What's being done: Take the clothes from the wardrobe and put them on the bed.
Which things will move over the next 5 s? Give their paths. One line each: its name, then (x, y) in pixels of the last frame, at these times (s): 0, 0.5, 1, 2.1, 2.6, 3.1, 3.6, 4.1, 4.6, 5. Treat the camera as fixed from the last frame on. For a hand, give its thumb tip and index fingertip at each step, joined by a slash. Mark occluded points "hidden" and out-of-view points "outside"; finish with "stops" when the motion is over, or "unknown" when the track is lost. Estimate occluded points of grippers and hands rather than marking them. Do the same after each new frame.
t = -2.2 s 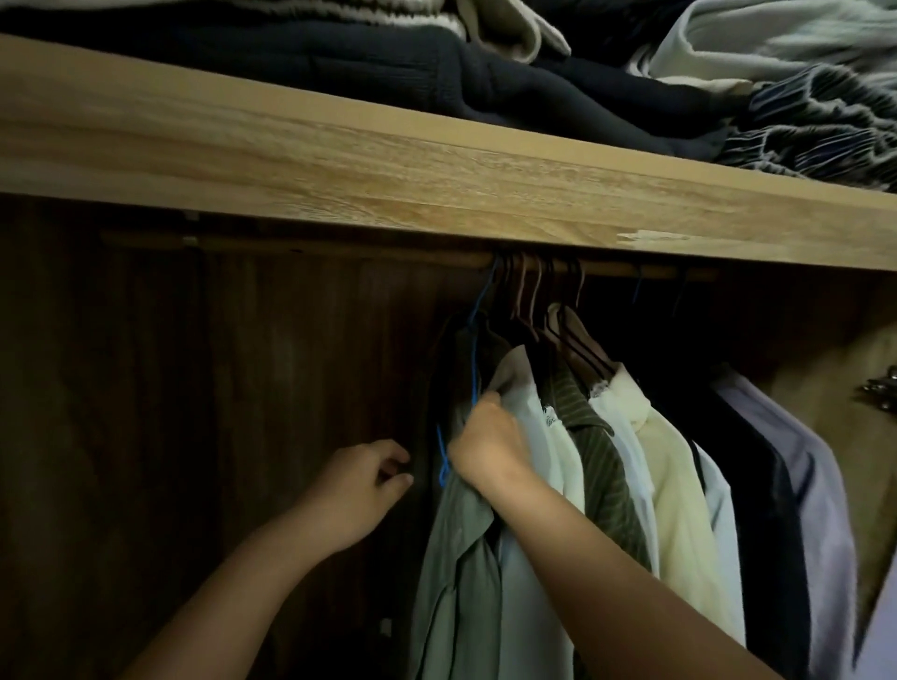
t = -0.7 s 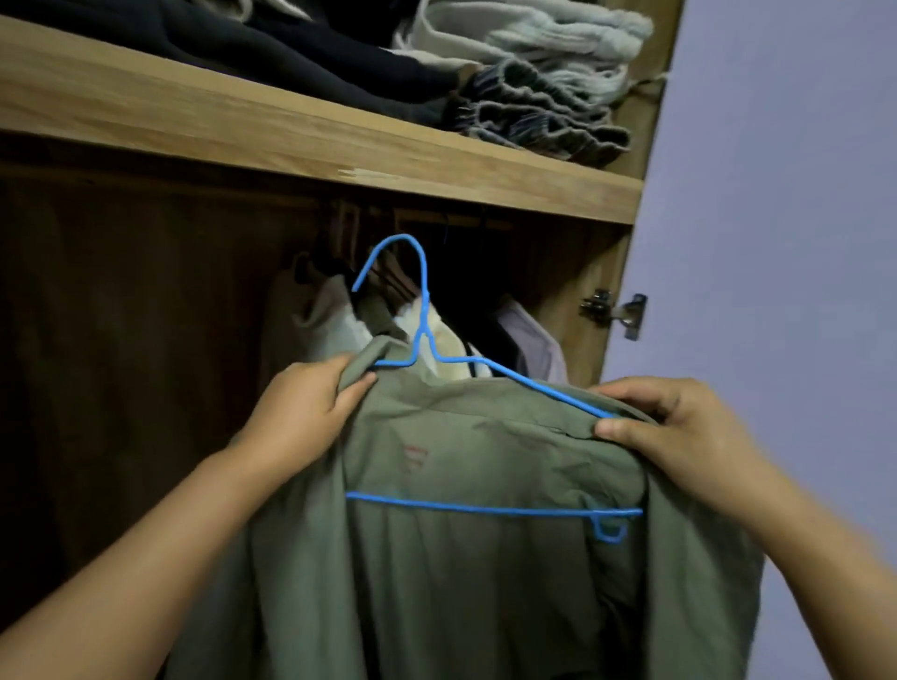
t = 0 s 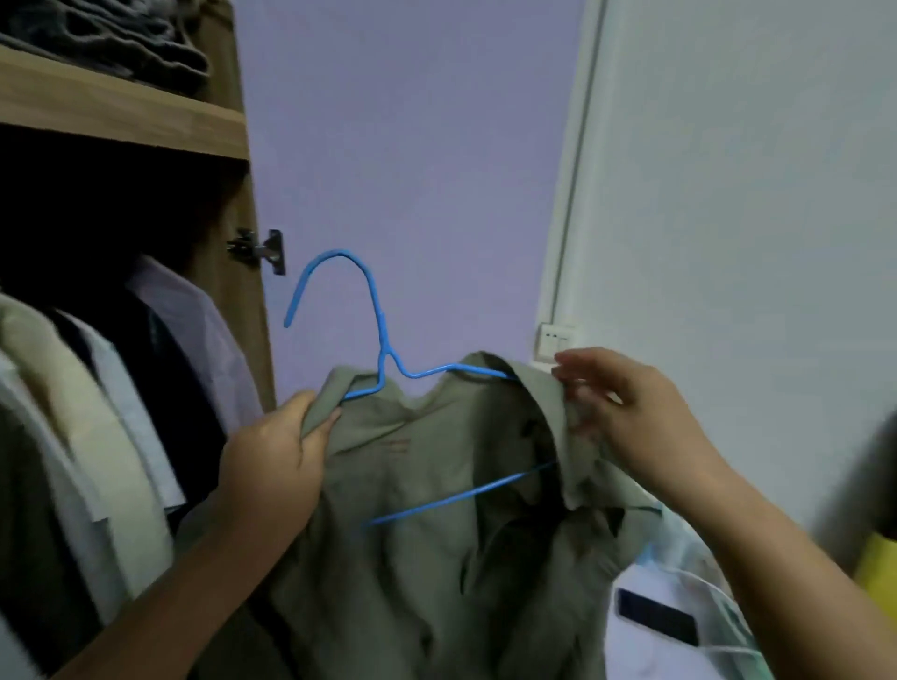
sage green shirt on blue hanger: (428, 540) (671, 671) hidden hidden hidden hidden hidden hidden hidden hidden
left hand: (334, 409)/(326, 413) (660, 487)/(637, 472) unknown
right hand: (569, 384)/(539, 367) outside unknown

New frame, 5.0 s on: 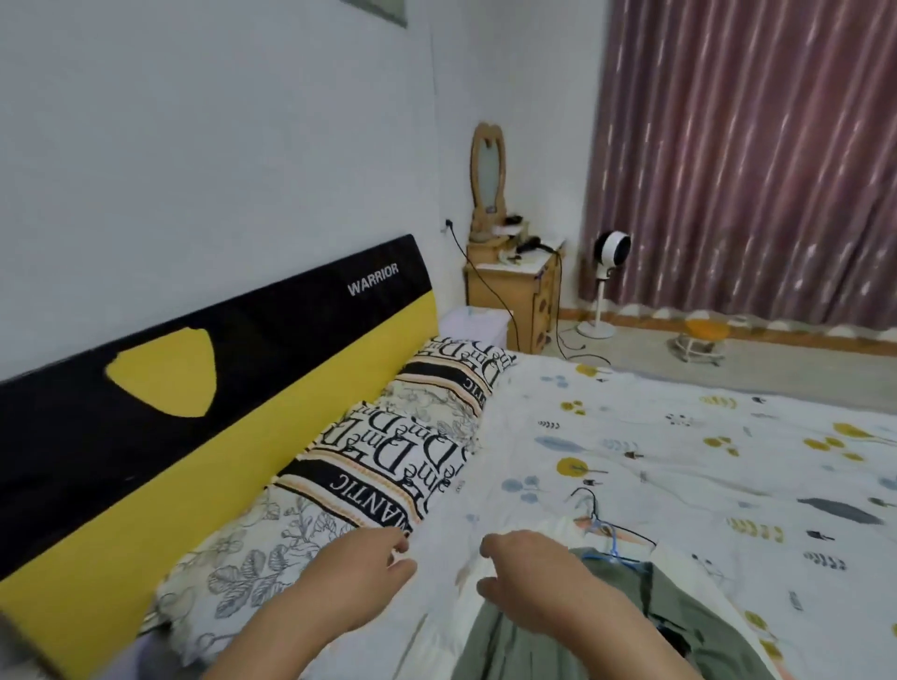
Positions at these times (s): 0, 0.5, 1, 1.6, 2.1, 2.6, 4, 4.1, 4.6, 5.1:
left hand: (420, 550)/(416, 538) (194, 635)/(181, 605) unknown
right hand: (481, 566)/(483, 544) (305, 592)/(310, 543) unknown

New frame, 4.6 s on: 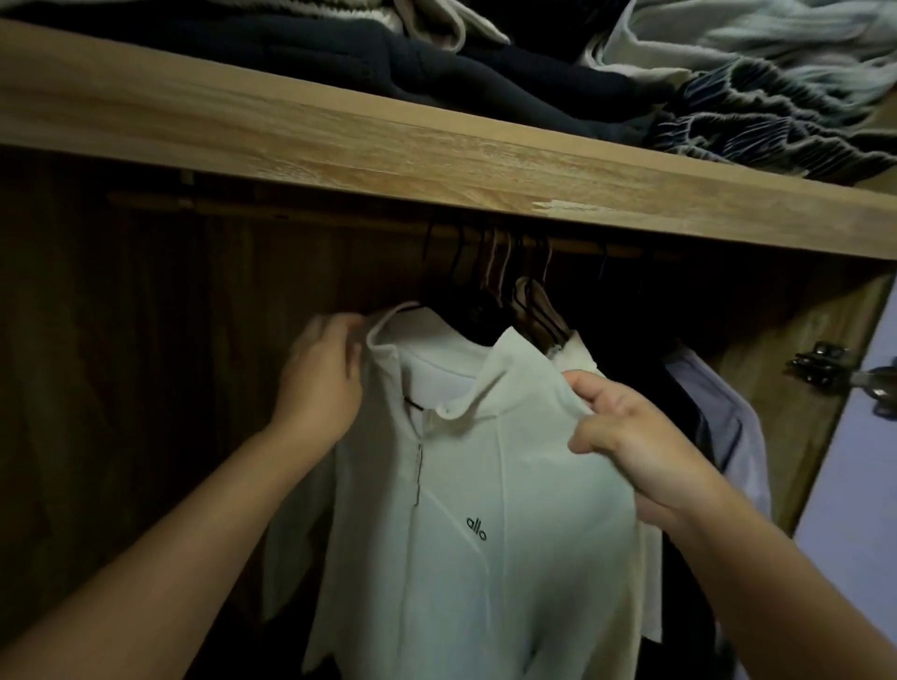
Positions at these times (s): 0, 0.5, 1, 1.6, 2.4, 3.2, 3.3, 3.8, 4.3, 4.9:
pale zip jacket on black hanger: (469, 512) outside outside hidden hidden hidden hidden hidden hidden hidden
left hand: (350, 340)/(354, 312) (569, 482)/(544, 519) outside unknown
right hand: (567, 456)/(520, 405) outside unknown

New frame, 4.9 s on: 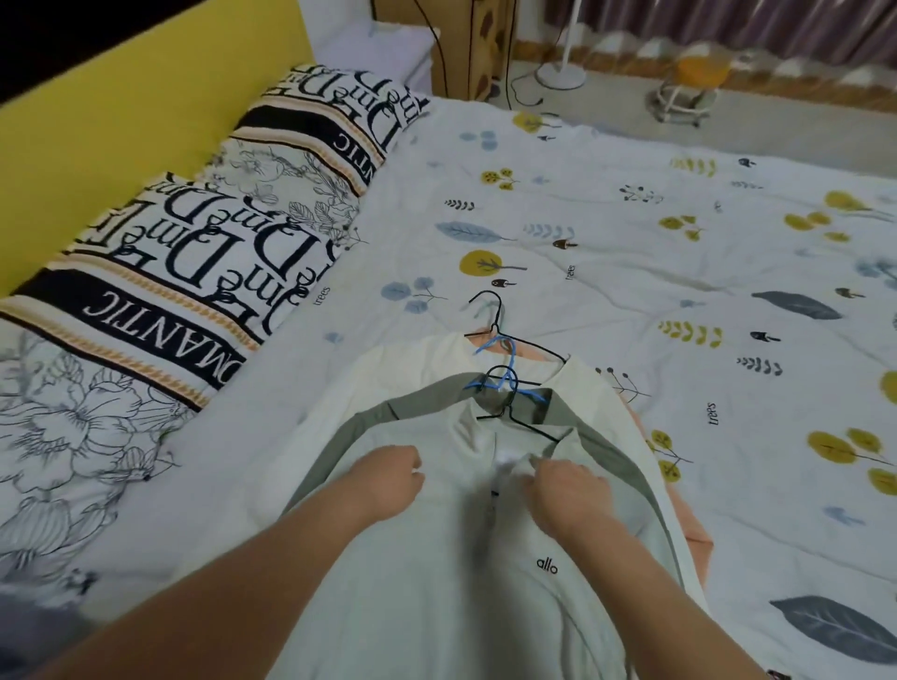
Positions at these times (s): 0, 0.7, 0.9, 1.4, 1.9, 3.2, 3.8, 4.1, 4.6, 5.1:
right hand: (539, 476)/(535, 465) outside unknown

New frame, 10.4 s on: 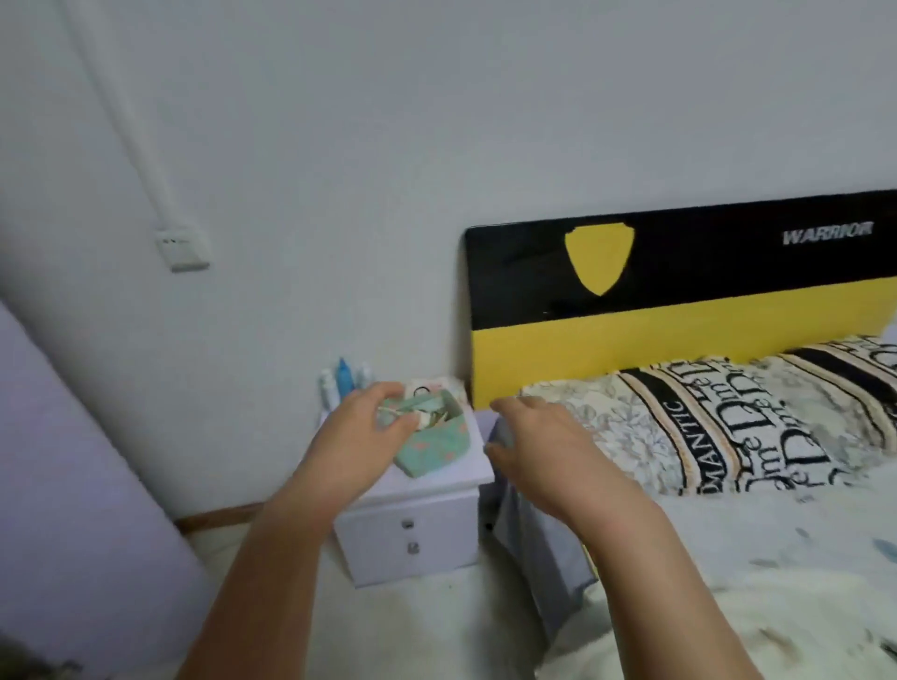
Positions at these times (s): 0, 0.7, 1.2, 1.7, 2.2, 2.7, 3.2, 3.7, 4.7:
left hand: (412, 408)/(406, 382) outside unknown
right hand: (484, 433)/(487, 391) outside outside outside unknown

